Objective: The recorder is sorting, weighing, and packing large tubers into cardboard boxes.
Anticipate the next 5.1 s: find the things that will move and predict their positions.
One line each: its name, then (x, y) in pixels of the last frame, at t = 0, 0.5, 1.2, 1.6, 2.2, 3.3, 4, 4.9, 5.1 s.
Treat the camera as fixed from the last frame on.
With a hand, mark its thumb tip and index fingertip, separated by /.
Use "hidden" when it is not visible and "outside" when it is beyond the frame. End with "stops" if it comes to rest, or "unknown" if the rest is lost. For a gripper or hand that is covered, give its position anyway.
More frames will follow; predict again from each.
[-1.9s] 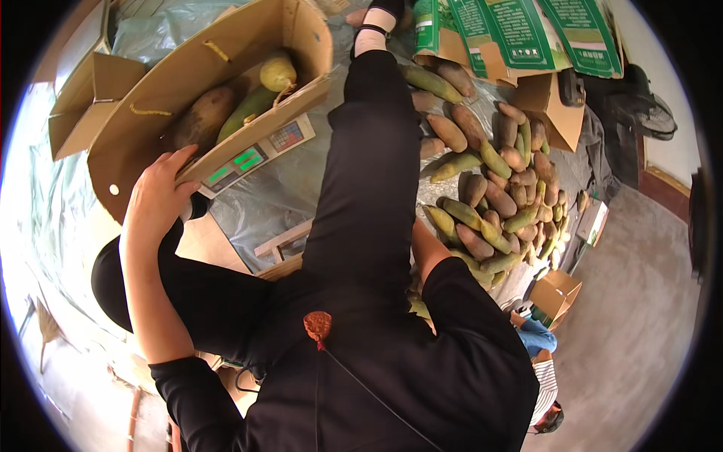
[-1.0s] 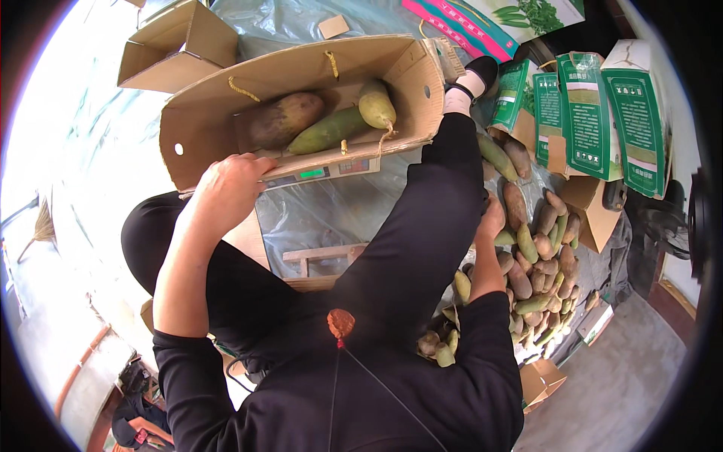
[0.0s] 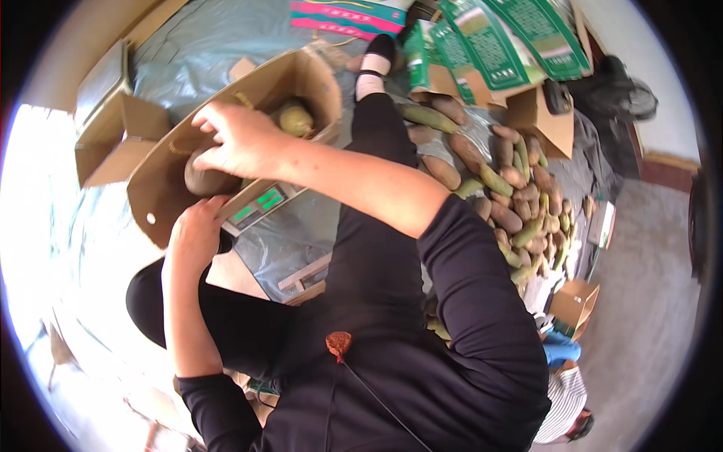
reddish-brown tuber: (210, 175) (192, 194) stops
large tan tuber: (441, 172) (441, 172) (429, 171) (426, 170) (432, 177) (230, 124) (281, 147) stops
pinkish-brown tuber: (420, 133) (420, 133) (420, 133) (420, 133) (420, 133) (420, 133) (420, 133) (414, 145) (434, 139)
yellow-green tuber: (295, 119) (295, 119) (295, 119) (301, 118) (262, 135) stops
left hand: (218, 220)/(225, 200) (221, 223)/(226, 200) (255, 185)/(253, 150) (309, 141)/(316, 135) (220, 164)/(218, 165) (212, 219)/(216, 204) (213, 220)/(217, 209) (214, 224)/(221, 210) (221, 220)/(224, 209)
right hand: (200, 162)/(203, 124) (436, 123)/(441, 115) (440, 179)/(442, 164) (434, 179)/(437, 168) (435, 188)/(440, 170) (265, 137)/(250, 107) (428, 139)/(430, 130) (414, 153)/(420, 142) (428, 141)/(437, 128)

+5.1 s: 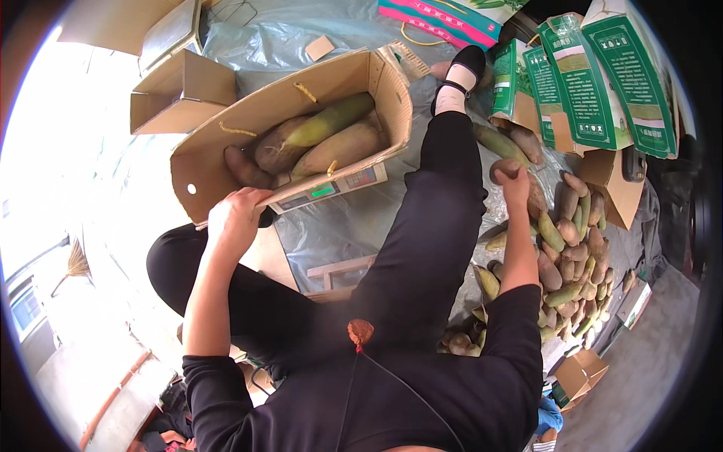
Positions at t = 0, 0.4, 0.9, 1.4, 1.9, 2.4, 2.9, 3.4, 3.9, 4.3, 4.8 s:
pinkish-brown tuber: (504, 171) (505, 89) (295, 162) stops
pale green tuber: (550, 232) (550, 232) (550, 232) (550, 232) (550, 232) (550, 232) (550, 232) (550, 232) (550, 233) (566, 200) (284, 132)
left hand: (262, 205)/(268, 194) (258, 205)/(269, 191) (259, 203)/(271, 192) (259, 205)/(268, 192) (265, 208)/(264, 185) (258, 212)/(257, 187) (253, 217)/(256, 186) (246, 216)/(253, 185) (251, 217)/(255, 186) (255, 218)/(260, 194) (260, 216)/(262, 193)
right hand: (497, 172)/(510, 161) (504, 114)/(518, 82) (402, 97)/(407, 80) (489, 192)/(494, 186) (486, 207)/(490, 201) (492, 187)/(500, 178) (515, 174)/(519, 166) (537, 228)/(538, 224) (551, 235)/(559, 228) (591, 231)/(597, 222) (332, 111)/(330, 89)

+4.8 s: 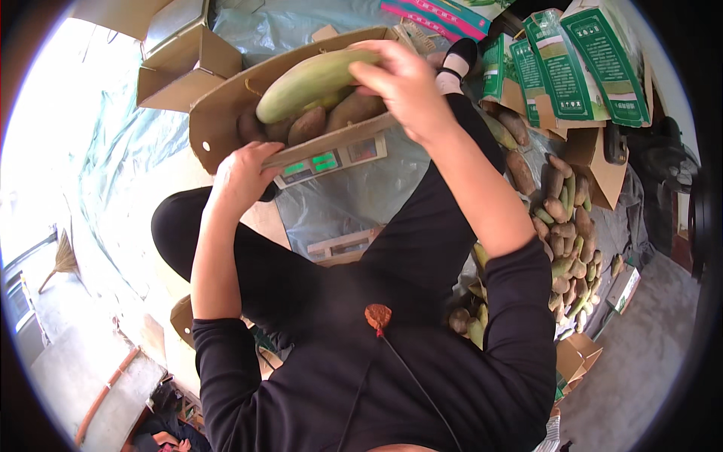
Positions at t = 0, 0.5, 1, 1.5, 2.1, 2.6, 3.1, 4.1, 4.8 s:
cardboard box with yellow rope handles: (299, 99) (299, 99) (300, 102) (300, 101) (182, 112) (170, 234) (197, 266) hidden hidden
cardboard box with yellow rope handles: (608, 62) (608, 62) (608, 62) (608, 62) (608, 62) (608, 62) (608, 62) (631, 59) (620, 48)
reddish-brown tuber: (250, 127) (250, 127) (246, 133) (247, 136) (165, 141) hidden hidden hidden hidden
large tan tuber: (355, 110) (355, 110) (350, 111) (349, 114) (239, 96) hidden hidden hidden hidden
pinkish-brown tuber: (306, 125) (306, 125) (308, 130) (307, 133) (204, 128) (192, 234) (212, 270) hidden hidden
yellow-green tuber: (340, 91) (340, 91) (345, 88) (344, 85) (225, 74) hidden hidden hidden hidden
pale green tuber: (314, 82) (287, 124) (287, 123) (288, 120) (172, 129) (176, 227) (196, 266) hidden hidden
left hand: (276, 169)/(279, 147) (226, 128)/(215, 106) (199, 132)/(178, 134) (208, 140)/(210, 139) (122, 168)/(124, 168) (135, 272)/(140, 271) (168, 285)/(163, 284) (256, 123)/(260, 95) (283, 151)/(285, 132)
right hand: (362, 63)/(358, 49) (426, 45)/(426, 38) (397, 69)/(409, 78) (404, 69)/(421, 72) (258, 33)/(285, 31) (192, 211)/(191, 202) (183, 222)/(186, 214) (640, 125)/(641, 136) (634, 86)/(628, 83)

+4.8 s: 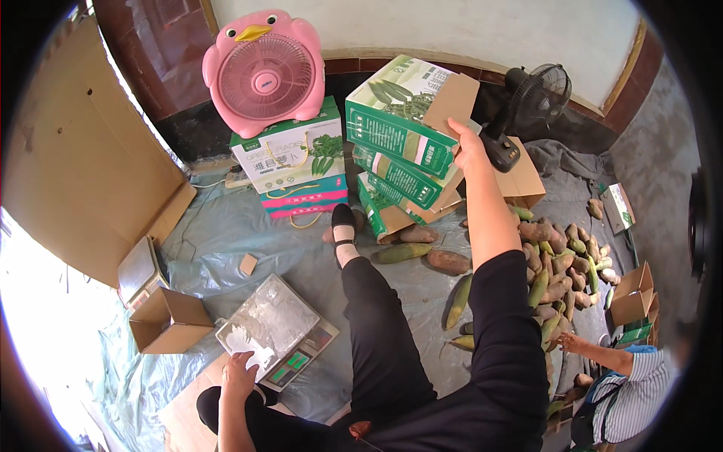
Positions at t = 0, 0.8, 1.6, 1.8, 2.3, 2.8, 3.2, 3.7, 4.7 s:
cardboard box with yellow rope handles: (409, 113) (250, 238) (247, 329) (247, 329) (247, 329) (253, 325) (248, 326) (249, 331) (249, 331)
long green tuber: (458, 301) (458, 301) (458, 301) (458, 301) (458, 301) (460, 297) (454, 302) (395, 255) (264, 325)
left hand: (257, 368)/(252, 355) (237, 365)/(234, 353) (241, 377)/(229, 354) (239, 378)/(228, 354) (239, 382)/(229, 357) (250, 375)/(248, 369) stops
right hand: (449, 118)/(446, 119) (343, 261)/(346, 252) (324, 282)/(322, 275) (381, 249)/(379, 242) (452, 318)/(457, 314) (456, 306)/(468, 304) (451, 319)/(459, 318) (426, 283)/(422, 258) (263, 320)/(259, 317)

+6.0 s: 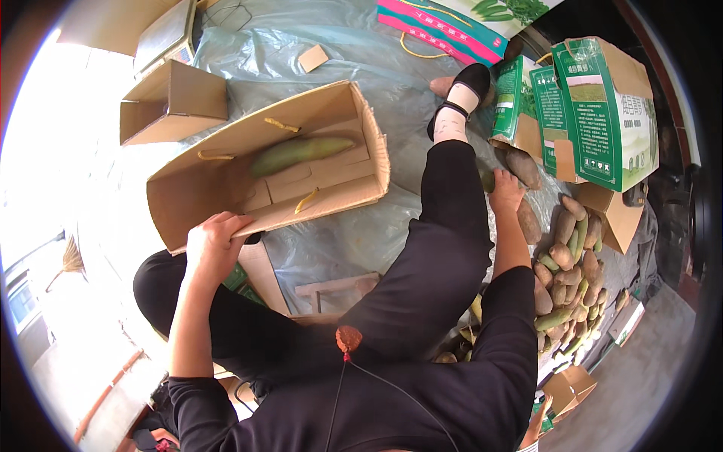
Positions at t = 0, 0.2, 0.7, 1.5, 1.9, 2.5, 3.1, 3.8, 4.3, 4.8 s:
long green tuber: (487, 179) (508, 162) (476, 50) (282, 189) stops
long brown tuber: (528, 220) (528, 220) (528, 220) (528, 220) (528, 220) (516, 218) (518, 207) (286, 142) (323, 174) (323, 174)
right hand: (498, 190)/(497, 173) (499, 180)/(517, 162) (426, 136)/(452, 18) (287, 203)/(287, 175) (526, 200)/(536, 193) (517, 230)/(530, 207) (507, 219)/(528, 201) (316, 176)/(276, 110) (334, 173)/(342, 149) (516, 200)/(528, 190)

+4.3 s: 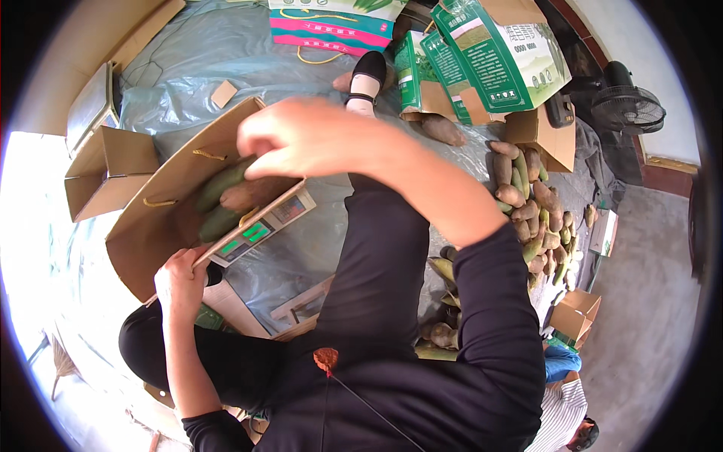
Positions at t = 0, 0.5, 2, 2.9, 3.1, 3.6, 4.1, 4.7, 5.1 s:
grey-brown tuber: (442, 129) (442, 129) (432, 156) (173, 194) (166, 226) hidden hidden hidden hidden
left hand: (203, 261)/(203, 252) (201, 262)/(201, 251) (199, 272)/(203, 253) (212, 257)/(211, 251) (210, 261)/(207, 255) (207, 256)/(202, 248) (198, 252)/(194, 245) (198, 256)/(191, 242) (209, 255)/(206, 245)
right hand: (259, 173)/(261, 153) (447, 160)/(456, 148) (429, 174)/(444, 155) (215, 211)/(189, 157) (195, 236)/(183, 205) (180, 243)/(169, 202) (473, 250)/(477, 244) (471, 274)/(488, 251) (493, 254)/(494, 255)

